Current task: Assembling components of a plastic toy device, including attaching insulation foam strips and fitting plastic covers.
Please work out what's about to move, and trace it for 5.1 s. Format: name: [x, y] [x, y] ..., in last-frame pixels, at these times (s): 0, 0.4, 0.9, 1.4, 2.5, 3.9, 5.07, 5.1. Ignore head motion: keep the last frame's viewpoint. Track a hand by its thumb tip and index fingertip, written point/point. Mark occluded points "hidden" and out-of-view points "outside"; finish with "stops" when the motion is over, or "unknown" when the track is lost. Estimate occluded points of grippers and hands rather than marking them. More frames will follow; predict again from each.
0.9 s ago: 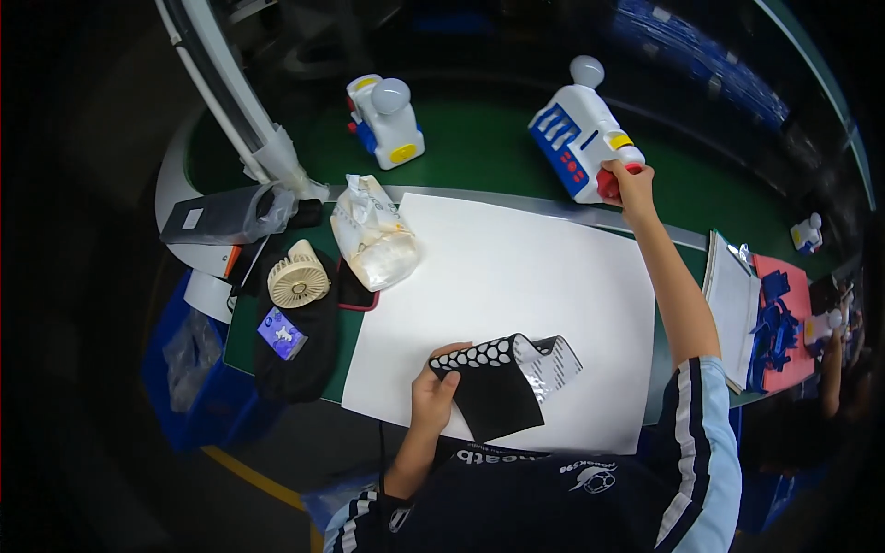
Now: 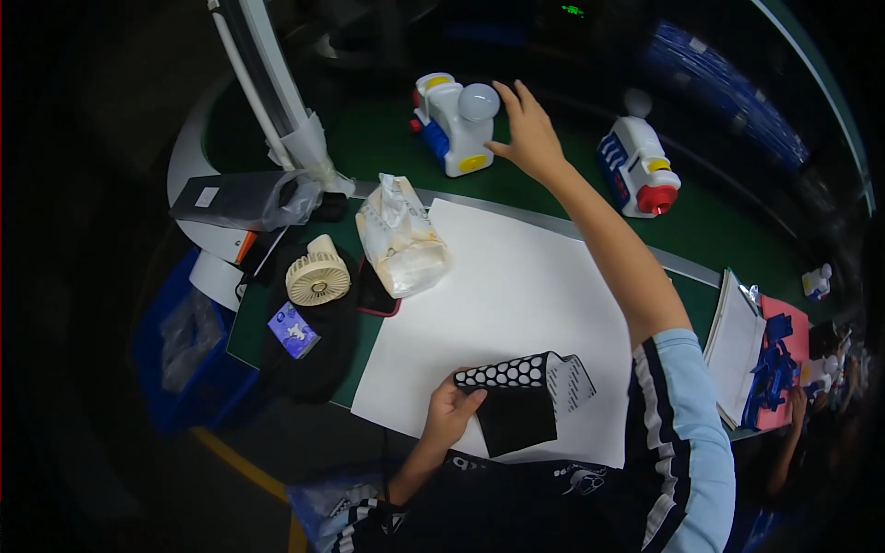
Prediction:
white and blue toy train: [454, 124] [492, 153] [616, 375] [591, 351] [564, 324] [569, 323] [561, 324] [562, 324]
black sheet of adhesive foam pads: [520, 398] [522, 398] [590, 489] [599, 455] [601, 424] [590, 425] stops
left hand: [485, 389]/[478, 364] [488, 400]/[479, 375] [540, 503]/[556, 487] [562, 450]/[574, 440] [588, 441]/[562, 426] [573, 440]/[542, 432] [561, 443]/[536, 434] [561, 442]/[535, 434]
right hand: [492, 140]/[497, 85] [494, 116]/[519, 72] [565, 252]/[577, 211] [518, 250]/[512, 238] [617, 427]/[644, 396] [630, 365]/[624, 366] [620, 368]/[626, 347] [620, 367]/[627, 341]

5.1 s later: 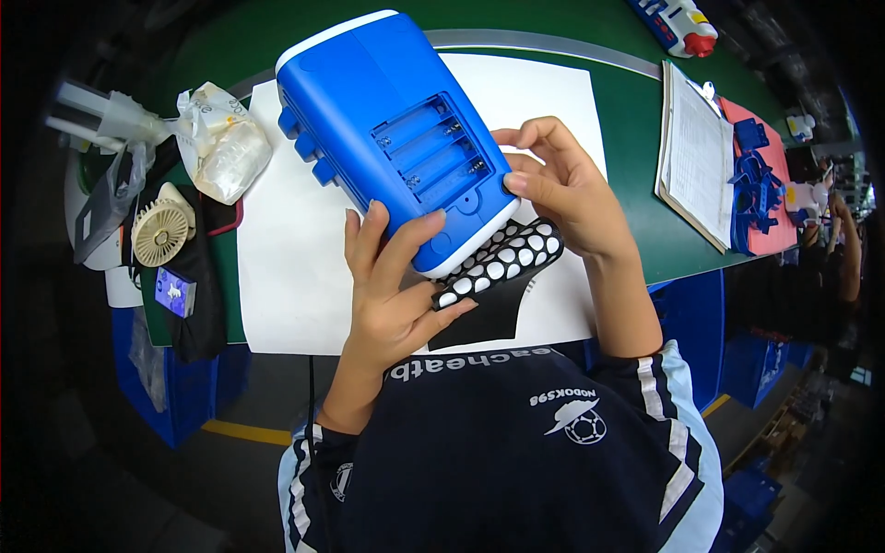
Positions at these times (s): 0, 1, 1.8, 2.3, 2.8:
white and blue toy train: [396, 141] [392, 143] [384, 140] [382, 141] [374, 144]
black sheet of adhesive foam pads: [495, 278] [474, 288] [475, 298] [474, 298] hidden
right hand: [512, 176]/[516, 137] [517, 272]/[533, 260] [456, 247]/[458, 237] [453, 248]/[457, 236] [444, 259]/[454, 241]

